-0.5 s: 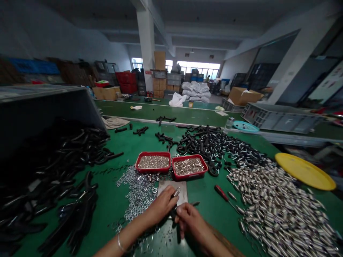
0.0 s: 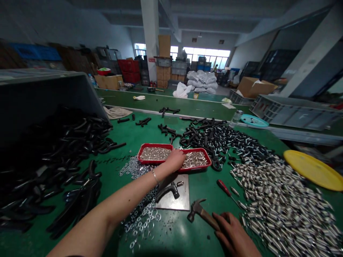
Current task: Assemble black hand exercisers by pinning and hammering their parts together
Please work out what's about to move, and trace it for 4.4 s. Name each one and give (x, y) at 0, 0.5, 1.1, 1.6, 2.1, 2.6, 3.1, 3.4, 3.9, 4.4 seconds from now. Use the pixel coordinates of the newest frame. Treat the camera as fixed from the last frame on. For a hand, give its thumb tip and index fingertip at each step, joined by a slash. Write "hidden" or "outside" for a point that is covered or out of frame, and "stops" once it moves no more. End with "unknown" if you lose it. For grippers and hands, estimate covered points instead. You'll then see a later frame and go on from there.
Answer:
wooden-handled claw hammer: (212, 223) (214, 225) (225, 227) (203, 198) (198, 193) (196, 190) (209, 203) stops
black exerciser handle with spring: (168, 190) (168, 190) (169, 190) (173, 190) (172, 191) (172, 189) (180, 209) (181, 207) (182, 205) (185, 216)
black hooked exerciser handle: hidden hidden hidden hidden hidden hidden hidden hidden (168, 180) (167, 213)
left hand: (182, 160)/(183, 163) (183, 156)/(183, 157) (170, 181)/(171, 181) (174, 184)/(173, 185) (179, 198)/(172, 175) (178, 199)/(170, 177) (169, 151)/(170, 150) (179, 137)/(177, 135) (173, 161)/(176, 166) (179, 186)/(181, 193)
right hand: (218, 232)/(213, 216) (216, 230)/(213, 219) (216, 207)/(211, 212) (201, 203)/(202, 209) (196, 197)/(198, 202) (195, 194)/(194, 188) (188, 189)/(183, 191) unknown

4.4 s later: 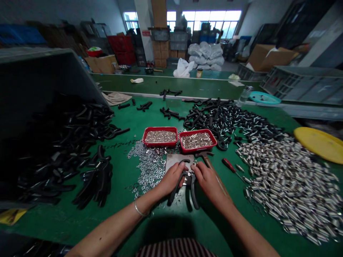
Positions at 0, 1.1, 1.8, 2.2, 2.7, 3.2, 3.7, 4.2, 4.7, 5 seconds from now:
wooden-handled claw hammer: (217, 177) (217, 177) (217, 177) (217, 177) (217, 177) (217, 177) (213, 170) (206, 176) (215, 185) (218, 198)
black exerciser handle with spring: (193, 189) (181, 196) (175, 178) (175, 178) (175, 178) (174, 178) (181, 178) (180, 177) (175, 175) (178, 181)
black hooked exerciser handle: (176, 187) (185, 175) (178, 167) (178, 167) (178, 167) (181, 165) (184, 166) (182, 168) (183, 166) (187, 174)
left hand: (186, 163)/(188, 170) (189, 187)/(184, 174) (188, 141)/(188, 143) (188, 141)/(188, 142) (168, 155)/(169, 155) (178, 164)/(175, 167) (181, 171)/(181, 172) (178, 178)/(178, 161) (177, 170)/(176, 156) (177, 173)/(174, 164)
right hand: (193, 166)/(194, 172) (185, 176)/(184, 177) (192, 140)/(192, 142) (199, 138)/(196, 137) (193, 166)/(192, 169) (190, 165)/(189, 167) (213, 173)/(216, 172) (208, 183)/(202, 169) (216, 180)/(212, 175) (227, 168)/(230, 166)

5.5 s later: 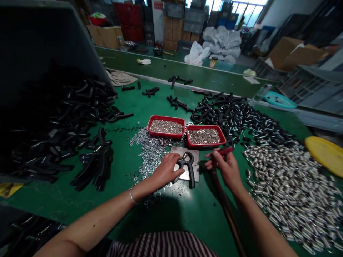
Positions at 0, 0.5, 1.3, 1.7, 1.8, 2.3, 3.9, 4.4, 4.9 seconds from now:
wooden-handled claw hammer: (223, 200) (223, 200) (223, 200) (223, 200) (223, 200) (223, 200) (206, 172) (219, 175) (226, 195)
black exerciser handle with spring: (178, 172) (179, 170) (179, 171) (179, 173) (179, 173) (179, 171) (181, 173) (184, 174) (187, 175)
black hooked exerciser handle: (191, 170) (190, 170) (191, 170) (192, 171) (192, 171) (191, 175) (200, 174) (213, 175) (213, 175)
red-handled screwdriver: (220, 153) (217, 145) (223, 157) stops
left hand: (184, 170)/(183, 159) (159, 125)/(160, 125) (184, 157)/(183, 158) (187, 162)/(184, 161) (187, 164)/(185, 163) (172, 140)/(174, 141) (183, 153)/(184, 154) unknown
right hand: (217, 152)/(216, 151) (214, 146)/(216, 146) (176, 127)/(175, 128) (195, 151)/(195, 153) (195, 158)/(195, 161) (187, 163)/(187, 164) (211, 179)/(211, 187) (218, 179)/(216, 179) (219, 180)/(218, 183)

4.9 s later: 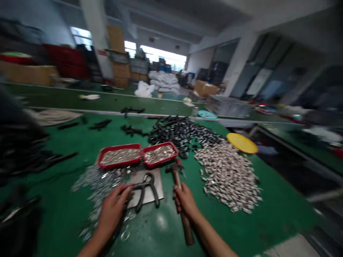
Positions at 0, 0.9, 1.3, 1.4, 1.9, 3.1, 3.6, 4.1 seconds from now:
wooden-handled claw hammer: (181, 196) (169, 185) (160, 174) (158, 174) (160, 174) (127, 179) (147, 191) (162, 200)
black exerciser handle with spring: (141, 196) (138, 195) (138, 195) (138, 195) (138, 196) (134, 195) (103, 202) hidden
black hooked exerciser handle: (153, 189) (147, 186) (146, 187) (146, 187) (146, 188) (139, 192) (101, 206) hidden
left hand: (130, 186)/(131, 184) (142, 172)/(143, 173) (142, 174)/(143, 175) (142, 173)/(143, 174) (142, 173)/(143, 176) (139, 198)/(132, 196) (100, 209)/(98, 207) outside
right hand: (171, 185)/(173, 190) (170, 184)/(169, 186) (169, 182)/(167, 180) (168, 181)/(166, 180) (170, 181)/(168, 180) (162, 190)/(154, 179) unknown

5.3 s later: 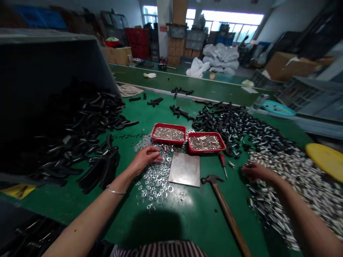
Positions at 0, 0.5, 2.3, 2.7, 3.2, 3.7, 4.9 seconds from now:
black exerciser handle: hidden hidden hidden (178, 181) (187, 182) (190, 196) (187, 187)
steel coil spring: hidden (225, 172) (204, 175) (202, 175) (204, 176) (197, 175) (183, 174)
left hand: (161, 154)/(159, 152) (190, 171)/(189, 169) unknown

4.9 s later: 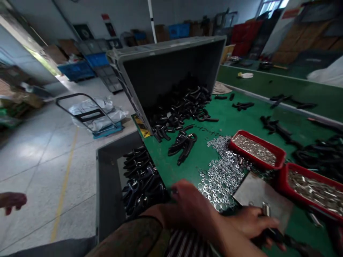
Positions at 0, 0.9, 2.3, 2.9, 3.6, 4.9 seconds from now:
black exerciser handle: (268, 230) (277, 225) (271, 211) (284, 226) (279, 215) (280, 218)
steel coil spring: (266, 210) (279, 207) (273, 188) (290, 204) (284, 201) (286, 204)
black-knobbed adjustment screw: hidden hidden outside (305, 239) (295, 227) (305, 234)
left hand: (288, 225)/(285, 234) (289, 215)/(284, 216) (294, 201)/(287, 204) (308, 220)/(294, 221) (295, 212)/(284, 211) (291, 210)/(290, 210)
right hand: (176, 198)/(172, 195) (296, 232)/(288, 231) (339, 248)/outside outside/(308, 242) (308, 231)/(282, 236) (305, 237)/(301, 235)

